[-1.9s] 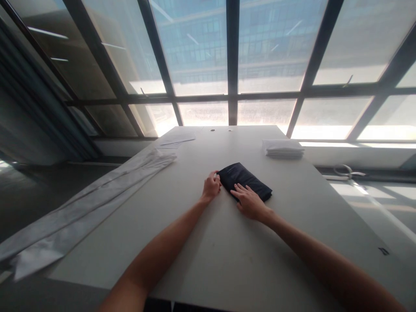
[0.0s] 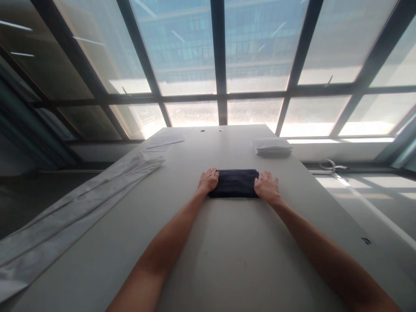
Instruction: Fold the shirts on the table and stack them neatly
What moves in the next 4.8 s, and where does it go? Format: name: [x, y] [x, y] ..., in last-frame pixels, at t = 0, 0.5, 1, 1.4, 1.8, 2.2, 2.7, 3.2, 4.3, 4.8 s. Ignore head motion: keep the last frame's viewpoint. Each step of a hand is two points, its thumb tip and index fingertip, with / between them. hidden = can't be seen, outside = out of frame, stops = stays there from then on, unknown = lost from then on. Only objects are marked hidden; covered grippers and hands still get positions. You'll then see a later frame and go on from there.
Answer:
dark navy folded shirt: [237, 183] [237, 183] [237, 183] [237, 182] [236, 180] [237, 165] [256, 141] [270, 136] [268, 143] [268, 143]
left hand: [218, 173]/[218, 169] [219, 176]/[217, 169] [209, 173]/[210, 171] [217, 194]/[214, 185] [217, 191]/[216, 184] [217, 175]/[216, 173] [241, 151]/[243, 150] [258, 136]/[253, 134] [224, 167]/[227, 163] [217, 190]/[221, 184]
right hand: [256, 178]/[258, 172] [252, 176]/[254, 171] [261, 173]/[261, 177] [255, 177]/[259, 181] [252, 179]/[251, 175] [250, 159]/[251, 152] [272, 133]/[272, 129] [284, 135]/[286, 131] [262, 165]/[259, 165] [226, 185]/[227, 179]

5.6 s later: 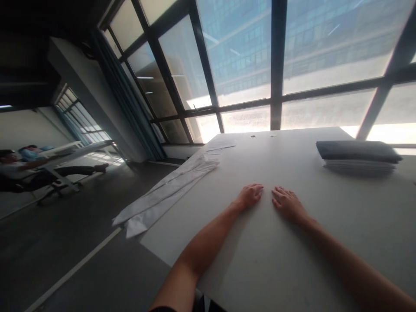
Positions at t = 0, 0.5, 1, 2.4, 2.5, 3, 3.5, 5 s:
white long-sleeved shirt: [172, 190] [172, 190] [174, 188] [172, 192] [172, 192] [158, 194] [211, 204] [287, 205]
left hand: [260, 194]/[265, 188] [204, 178]/[205, 172] [176, 192]/[174, 185] [181, 204]/[185, 192] [169, 213]/[175, 200] [153, 224]/[166, 211] [194, 218]/[198, 208] [242, 192]/[246, 180]
right hand: [274, 199]/[272, 191] [275, 199]/[272, 191] [276, 199]/[272, 192] [252, 199]/[248, 195] [234, 195]/[231, 194] [204, 173]/[198, 176] [255, 172]/[251, 175] [336, 222]/[321, 206]

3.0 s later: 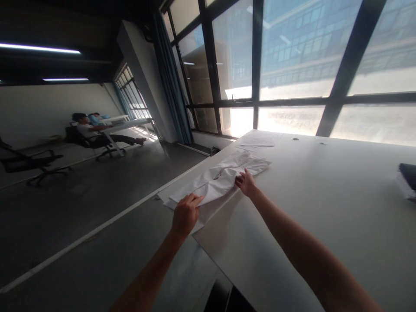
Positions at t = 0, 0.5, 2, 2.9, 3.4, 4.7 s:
white long-sleeved shirt: [220, 182] [271, 207] [396, 244] [395, 255] [370, 229] [346, 191]
left hand: [196, 205]/[207, 196] [236, 212]/[238, 203] [288, 198]/[294, 187] [246, 192]/[249, 183] [232, 178]/[232, 172] [304, 207]/[309, 198]
right hand: [246, 167]/[238, 169] [306, 180]/[299, 182] outside/[410, 250] outside/[390, 269] [345, 257]/[343, 234] [311, 208]/[315, 195]

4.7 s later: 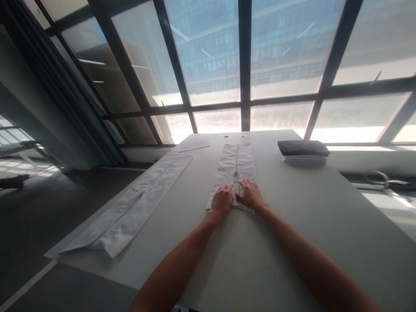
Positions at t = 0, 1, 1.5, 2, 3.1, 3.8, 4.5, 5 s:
white long-sleeved shirt: [235, 173] [229, 178] [226, 176] [226, 176] [235, 177] [233, 199] stops
left hand: [230, 194]/[233, 185] [194, 192]/[190, 184] [197, 191]/[196, 187] [219, 191]/[216, 183] [218, 191]/[217, 183] [211, 216]/[210, 203] [230, 193]/[230, 185] [229, 193]/[230, 185]
right hand: [236, 193]/[238, 181] [237, 192]/[238, 183] [242, 191]/[239, 183] [240, 191]/[239, 180] [281, 191]/[277, 186] [278, 188]/[272, 187] [266, 167]/[268, 167] [255, 177]/[254, 172]

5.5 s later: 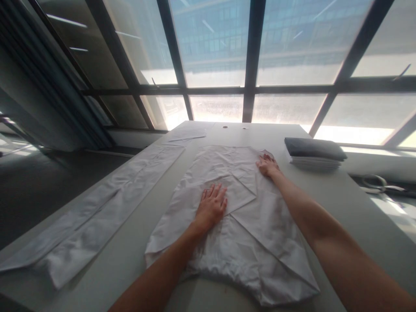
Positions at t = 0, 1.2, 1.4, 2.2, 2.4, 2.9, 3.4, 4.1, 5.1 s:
white long-sleeved shirt: [229, 201] [231, 203] [231, 200] [227, 203] [229, 204] [233, 202] [232, 202] [231, 196] [232, 188]
right hand: [257, 162]/[260, 157] [256, 158]/[257, 154] [248, 165]/[250, 160] [224, 190]/[223, 169] [229, 191]/[225, 175] [243, 202]/[244, 191] [243, 203]/[243, 191] [243, 199]/[242, 188] [222, 166]/[217, 168]

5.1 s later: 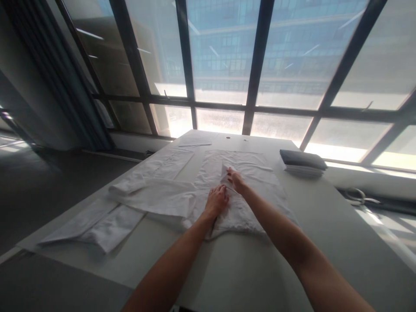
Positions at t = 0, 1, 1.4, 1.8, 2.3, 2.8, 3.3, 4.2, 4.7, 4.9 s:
left hand: [227, 195]/[228, 187] [226, 191]/[226, 187] [226, 192]/[226, 187] [227, 193]/[228, 188] [228, 194]/[229, 188] [228, 198]/[230, 192] [223, 216]/[221, 197] [242, 210]/[245, 199] stops

